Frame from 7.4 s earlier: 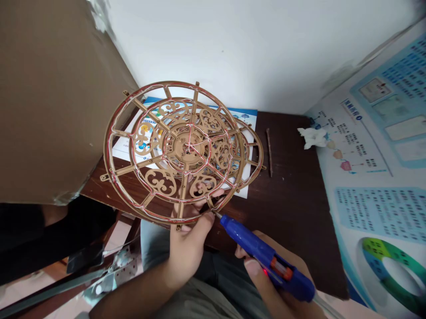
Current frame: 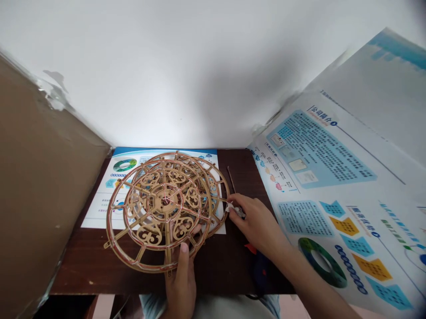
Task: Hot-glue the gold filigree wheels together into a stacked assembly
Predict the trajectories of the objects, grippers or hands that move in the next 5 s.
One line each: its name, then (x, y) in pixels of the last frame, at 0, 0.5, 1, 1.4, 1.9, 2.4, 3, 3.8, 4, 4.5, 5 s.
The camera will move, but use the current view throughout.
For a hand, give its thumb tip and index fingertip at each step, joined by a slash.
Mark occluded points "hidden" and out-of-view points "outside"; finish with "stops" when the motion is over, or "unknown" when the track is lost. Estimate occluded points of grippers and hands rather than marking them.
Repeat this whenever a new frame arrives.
gold filigree wheel: hidden (169, 209) (170, 208) (169, 206) (170, 205) (171, 205) (178, 204) (180, 204) (180, 204) (181, 205) (184, 204)
crumpled white tissue: (236, 211) (292, 169) (250, 165) stops
right hand: (231, 206)/(226, 204) (279, 174)/(279, 167) (261, 256)/(256, 269) (250, 251)/(249, 264) (248, 250)/(248, 262) (249, 252)/(249, 265) (223, 245)/(213, 244) (219, 250)/(210, 251) (219, 251)/(211, 251) (220, 253)/(212, 253) (221, 254)/(213, 253)

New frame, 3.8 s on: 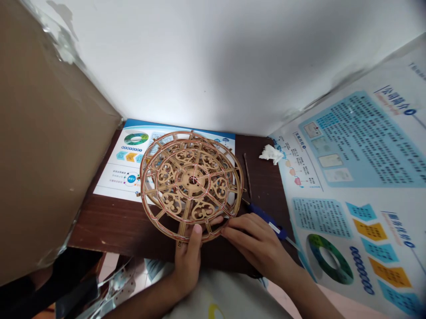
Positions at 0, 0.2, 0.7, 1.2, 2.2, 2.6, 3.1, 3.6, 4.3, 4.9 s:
gold filigree wheel: (193, 185) (193, 185) (195, 186) (197, 185) (203, 186) (206, 186) (206, 186) (203, 186) (200, 185) (197, 183)
blue hot glue gun: (268, 222) (268, 222) (268, 222) (268, 222) (268, 222) (268, 222) (268, 222) (268, 222) (275, 235) (286, 248)
left hand: (198, 224)/(206, 212) (198, 225)/(209, 215) (198, 225)/(212, 220) (197, 224)/(211, 218) (199, 223)/(204, 210) (201, 222)/(209, 215) (201, 222)/(212, 217) (197, 222)/(207, 214) (194, 223)/(206, 212) (196, 223)/(202, 207)
right hand: (232, 234)/(221, 234) (231, 235)/(222, 234) (233, 238)/(222, 235) (234, 239)/(224, 236) (234, 241)/(226, 237) (237, 242)/(227, 239) (236, 242)/(228, 241) (245, 236)/(242, 234) (267, 252)/(286, 282) (278, 253)/(259, 252)

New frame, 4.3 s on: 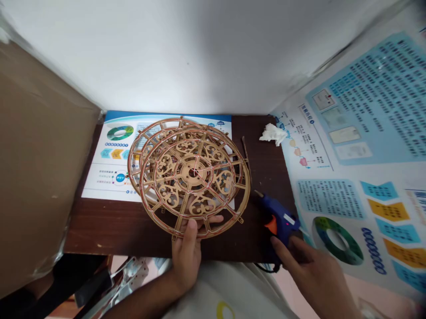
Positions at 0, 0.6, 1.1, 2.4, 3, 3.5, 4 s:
blue hot glue gun: (280, 222) (293, 239) (279, 252) (282, 240) (272, 240) (272, 242) (294, 239)
left hand: (191, 219)/(203, 206) (192, 219)/(199, 200) (194, 219)/(201, 201) (198, 218)/(203, 203) (200, 220)/(211, 212) (202, 224)/(207, 206) (198, 218)/(211, 209)
right hand: (271, 239)/(292, 266) (283, 243)/(262, 242) (261, 255)/(252, 251) (279, 240)/(261, 250) (262, 240)/(253, 230) (258, 244)/(257, 242) (299, 232)/(267, 242)

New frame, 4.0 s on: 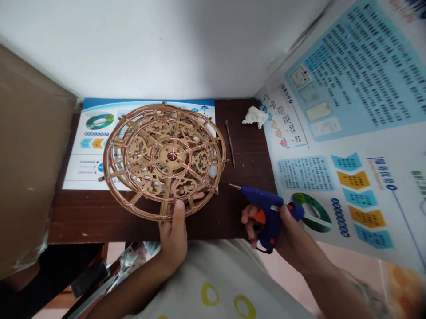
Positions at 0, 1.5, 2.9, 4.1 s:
blue hot glue gun: (270, 211) (250, 209) (249, 216) (247, 219)
right hand: (274, 204)/(247, 217) (237, 213)/(239, 218) (235, 220)/(235, 223) (233, 226)/(236, 227)

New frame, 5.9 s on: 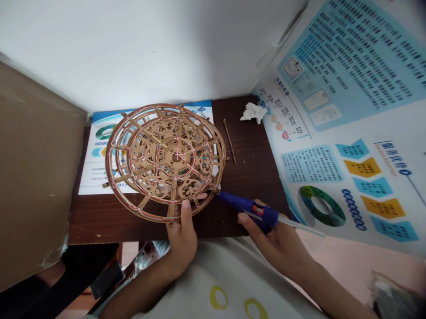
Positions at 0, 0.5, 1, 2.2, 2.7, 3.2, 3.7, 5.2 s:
blue hot glue gun: (253, 211) (251, 216) (244, 222) (245, 222) (272, 198) (252, 188) (244, 186) (244, 186)
right hand: (238, 214)/(242, 220) (234, 221)/(241, 229) (233, 225)/(234, 228) (233, 228)/(238, 233) (276, 193)/(258, 206) (250, 209)/(253, 205) (207, 216)/(197, 213) (204, 220)/(197, 217)

